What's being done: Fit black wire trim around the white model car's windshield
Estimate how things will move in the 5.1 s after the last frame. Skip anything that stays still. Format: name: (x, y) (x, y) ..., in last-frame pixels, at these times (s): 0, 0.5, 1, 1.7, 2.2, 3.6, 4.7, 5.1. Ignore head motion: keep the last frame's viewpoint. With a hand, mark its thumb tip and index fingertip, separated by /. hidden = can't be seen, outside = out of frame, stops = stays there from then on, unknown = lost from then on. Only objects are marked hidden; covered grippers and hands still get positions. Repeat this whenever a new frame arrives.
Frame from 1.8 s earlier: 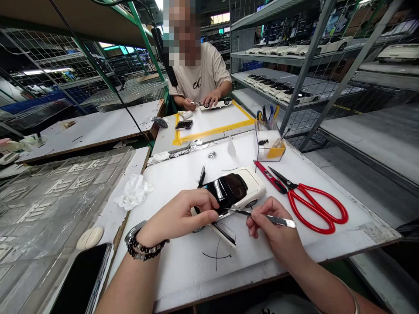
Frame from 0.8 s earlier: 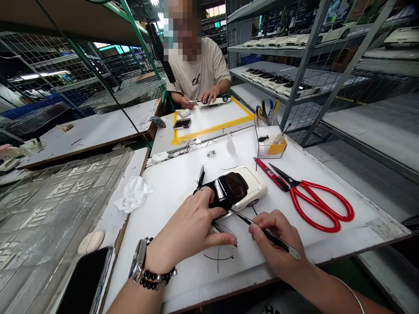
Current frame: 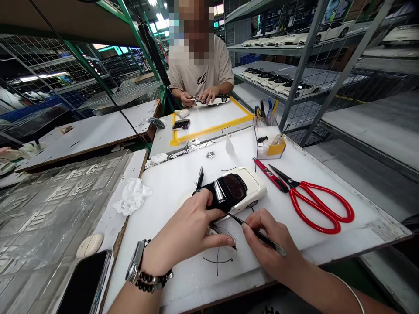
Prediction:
white model car with black roof: (228, 194) (223, 196) (225, 196) (213, 206) (210, 206) (221, 196) (217, 218) (200, 243)
black tweezers: (260, 236) (218, 196) (393, 154) (315, 199) (288, 213) hidden (251, 184) (253, 264)
left hand: (234, 245)/(227, 217) (230, 243)/(222, 228) (224, 235)/(223, 226) (207, 195)/(200, 204) (202, 191)/(197, 201) (238, 211)/(229, 181) (216, 233)/(205, 197) (188, 259)/(163, 238)
right hand: (247, 225)/(255, 233) (226, 204)/(223, 203) (356, 149)/(336, 144) unknown

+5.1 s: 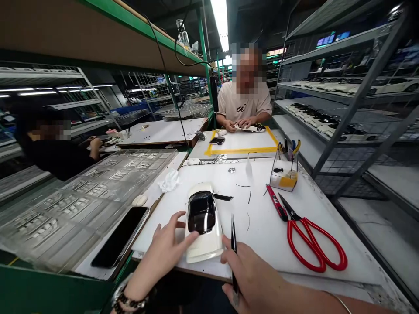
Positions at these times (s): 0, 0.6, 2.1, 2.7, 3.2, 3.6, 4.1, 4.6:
white model car with black roof: (203, 222) (219, 212) (217, 200) (222, 200) stops
black tweezers: (234, 255) (269, 220) (220, 187) (232, 184) (239, 180) (231, 186) (237, 186) (251, 172)
black wire trim piece: hidden hidden hidden hidden hidden hidden (223, 210) (216, 204)
left hand: (193, 227)/(182, 210) (204, 239)/(209, 194) (205, 180)/(207, 180) (211, 204)/(215, 200) (210, 202)/(210, 206) (209, 210)/(212, 215) (210, 201)/(210, 199) (211, 198)/(212, 202)
right hand: (230, 288)/(220, 264) (262, 218)/(267, 230) (214, 194)/(218, 192) (225, 187)/(232, 187) (230, 182)/(237, 183) (222, 189)/(228, 189) (229, 190)/(235, 187) (237, 175)/(244, 175)

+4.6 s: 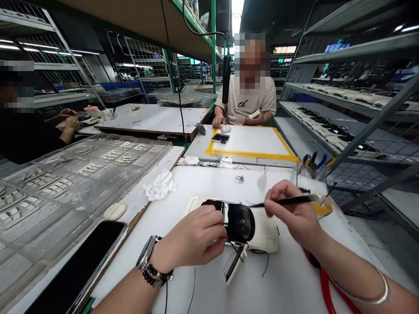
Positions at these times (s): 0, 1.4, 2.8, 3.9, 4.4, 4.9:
black tweezers: (287, 201) (259, 186) (277, 217) (266, 217) (268, 217) (266, 219)
left hand: (223, 233)/(225, 239) (221, 238)/(224, 247) (221, 223)/(223, 230) (223, 225)/(221, 231) (223, 224)/(221, 230) (223, 233)/(222, 225)
right hand: (263, 202)/(273, 201) (249, 183)/(259, 186) (273, 213)/(285, 213) (261, 216)/(272, 216) (264, 216)/(272, 214) (261, 222)/(270, 218)

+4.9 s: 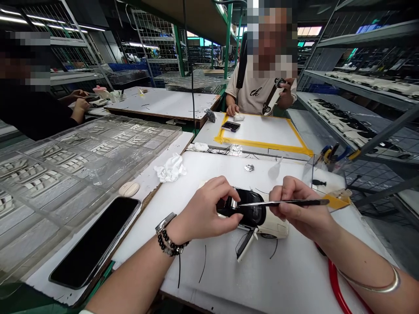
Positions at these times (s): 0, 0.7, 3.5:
left hand: (237, 214)/(238, 207) (236, 218)/(231, 211) (237, 249)/(239, 247)

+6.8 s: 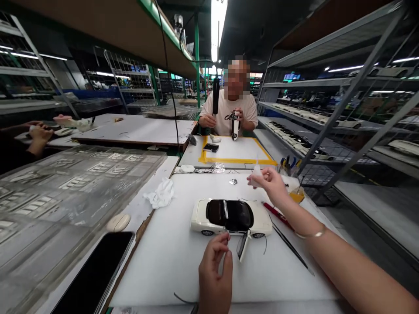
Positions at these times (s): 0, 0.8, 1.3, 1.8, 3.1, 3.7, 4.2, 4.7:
black tweezers: (285, 241) (285, 241) (285, 241) (285, 241) (285, 241) (290, 252) (260, 217) (259, 217)
small translucent glue bottle: (257, 174) (253, 222) (253, 223) (253, 225) (254, 180) stops
black wire trim piece: (227, 231) (232, 231) (232, 231) (232, 232) (233, 231) (233, 232) stops
left hand: (229, 250)/(229, 253) (229, 253)/(231, 254) (229, 253)/(231, 254) (230, 252)/(232, 254) (233, 251)/(233, 252) (233, 254)/(235, 255) (235, 257)/(236, 258) (236, 258)/(238, 259)
right hand: (253, 175)/(261, 178) (246, 222)/(253, 226) (245, 224)/(253, 228) (245, 226)/(252, 228) (253, 184)/(258, 176) (293, 244)/(287, 248) (246, 221)/(253, 220) (247, 222)/(253, 220)

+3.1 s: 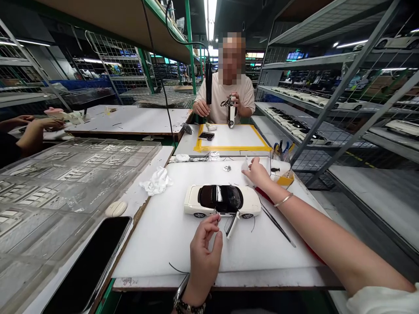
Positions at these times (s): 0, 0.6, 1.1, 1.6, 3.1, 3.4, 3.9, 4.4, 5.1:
black tweezers: (274, 222) (273, 230) (242, 199) (243, 200) (246, 199) (246, 200) (246, 200) (242, 199) (243, 197)
black wire trim piece: (221, 214) (221, 214) (223, 215) (224, 215) (228, 208) stops
left hand: (220, 231)/(220, 232) (220, 233)/(222, 234) (222, 236)/(224, 237) (223, 236)/(224, 237) (217, 208)/(215, 195) stops
right hand: (245, 170)/(250, 163) (278, 223)/(273, 227) (233, 204)/(240, 203) (234, 205)/(240, 203) (238, 207)/(241, 206) (237, 207)/(240, 206) (237, 208)/(240, 207) (235, 207)/(238, 206) (234, 203)/(239, 203)

